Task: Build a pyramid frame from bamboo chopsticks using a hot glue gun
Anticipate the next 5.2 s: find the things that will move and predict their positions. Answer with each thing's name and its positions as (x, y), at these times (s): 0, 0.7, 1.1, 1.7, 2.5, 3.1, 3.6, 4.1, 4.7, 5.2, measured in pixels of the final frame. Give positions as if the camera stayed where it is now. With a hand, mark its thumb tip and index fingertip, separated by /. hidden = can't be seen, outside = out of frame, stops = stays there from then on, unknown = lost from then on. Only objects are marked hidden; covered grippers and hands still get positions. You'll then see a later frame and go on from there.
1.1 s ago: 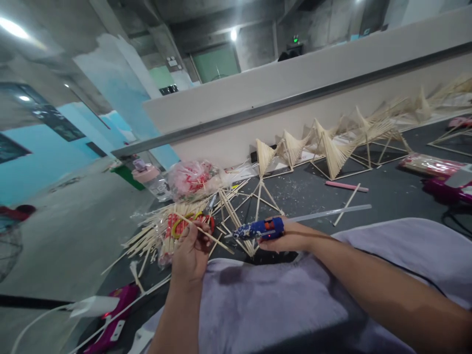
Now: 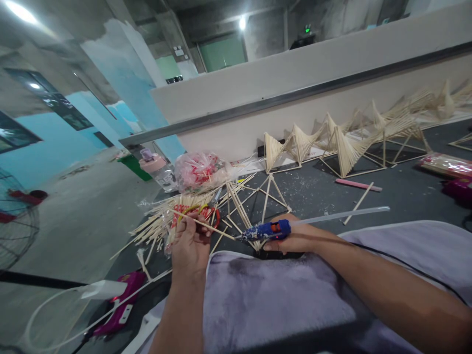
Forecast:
blue hot glue gun: (269, 231) (269, 231) (269, 229) (279, 209) (278, 211) (309, 178) (309, 181) (310, 189) (319, 192) (319, 192)
bamboo chopstick: (204, 225) (205, 226) (204, 225) (228, 260) (232, 263) (233, 262) (241, 233) (250, 209) stops
left hand: (194, 218)/(197, 215) (195, 218)/(198, 215) (196, 219)/(197, 216) (234, 236)/(237, 241) (239, 239)/(243, 245) (238, 237)/(241, 242) (237, 219)/(240, 217) (251, 202)/(250, 199) stops
right hand: (265, 251)/(268, 246) (265, 250)/(269, 245) (266, 247)/(269, 243) (268, 224)/(275, 223) (269, 226)/(277, 226) (292, 187)/(297, 191) (305, 193)/(313, 183) (317, 201)/(316, 188) (281, 208)/(276, 206) (270, 225)/(262, 223)

